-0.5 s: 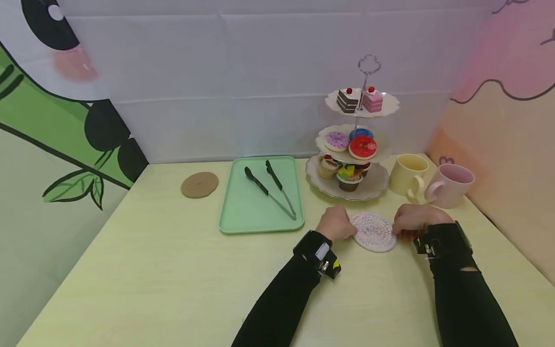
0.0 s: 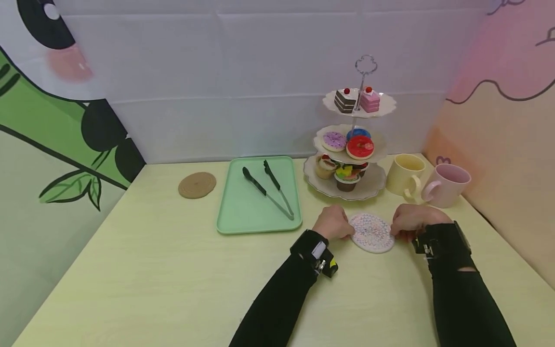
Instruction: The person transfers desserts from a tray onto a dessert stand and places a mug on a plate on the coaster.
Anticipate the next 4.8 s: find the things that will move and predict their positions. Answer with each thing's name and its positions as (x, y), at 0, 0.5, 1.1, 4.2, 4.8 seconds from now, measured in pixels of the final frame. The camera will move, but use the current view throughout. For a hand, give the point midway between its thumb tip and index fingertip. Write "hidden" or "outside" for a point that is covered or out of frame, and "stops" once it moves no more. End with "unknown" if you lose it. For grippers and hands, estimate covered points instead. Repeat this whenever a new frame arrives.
pink mug: (447, 185) (447, 185) (449, 184) hidden (379, 217)
right hand: (385, 234) (423, 175) (421, 177) unknown

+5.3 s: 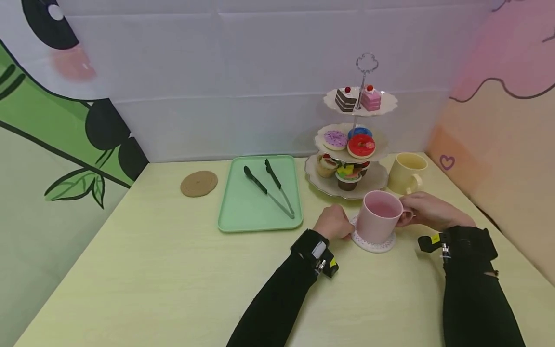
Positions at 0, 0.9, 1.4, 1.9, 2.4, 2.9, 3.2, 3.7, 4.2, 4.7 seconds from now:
brown woven round coaster: (199, 183) (199, 183) (199, 183) (199, 183) (198, 184) (191, 187) (198, 187) (203, 192) (219, 186) (254, 185)
left hand: (339, 232) (294, 211) (202, 189) (179, 190) (181, 191) (167, 195) (178, 194) (185, 199) (197, 191) (228, 187)
right hand: (389, 211) (351, 173) (281, 189) (253, 209) (238, 227) (227, 205) (212, 191) (212, 196) (227, 195) (262, 196)

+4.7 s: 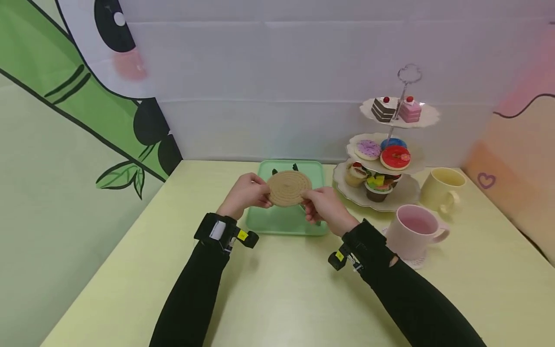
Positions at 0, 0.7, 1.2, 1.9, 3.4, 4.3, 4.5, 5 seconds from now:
brown woven round coaster: (289, 188) (339, 208) (350, 225) (360, 246) stops
left hand: (260, 188) (302, 204) (311, 221) (320, 240) (321, 248) (330, 248) stops
right hand: (293, 199) (342, 223) (353, 242) (363, 265) (378, 243) (451, 182) (442, 190) (445, 200)

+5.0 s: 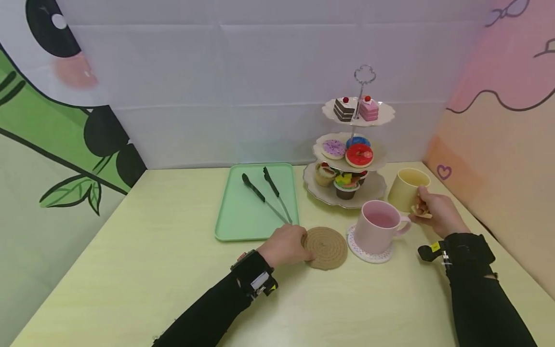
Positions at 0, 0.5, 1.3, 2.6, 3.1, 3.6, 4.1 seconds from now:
yellow mug: (408, 190) (409, 191) (413, 169) (322, 210) (317, 221) (318, 230) (322, 229)
left hand: (302, 251) (300, 251) (300, 249) (309, 204) (304, 217) (303, 226) (308, 227)
right hand: (407, 194) (415, 194) (431, 175) (345, 205) (329, 223) (328, 230) (335, 228)

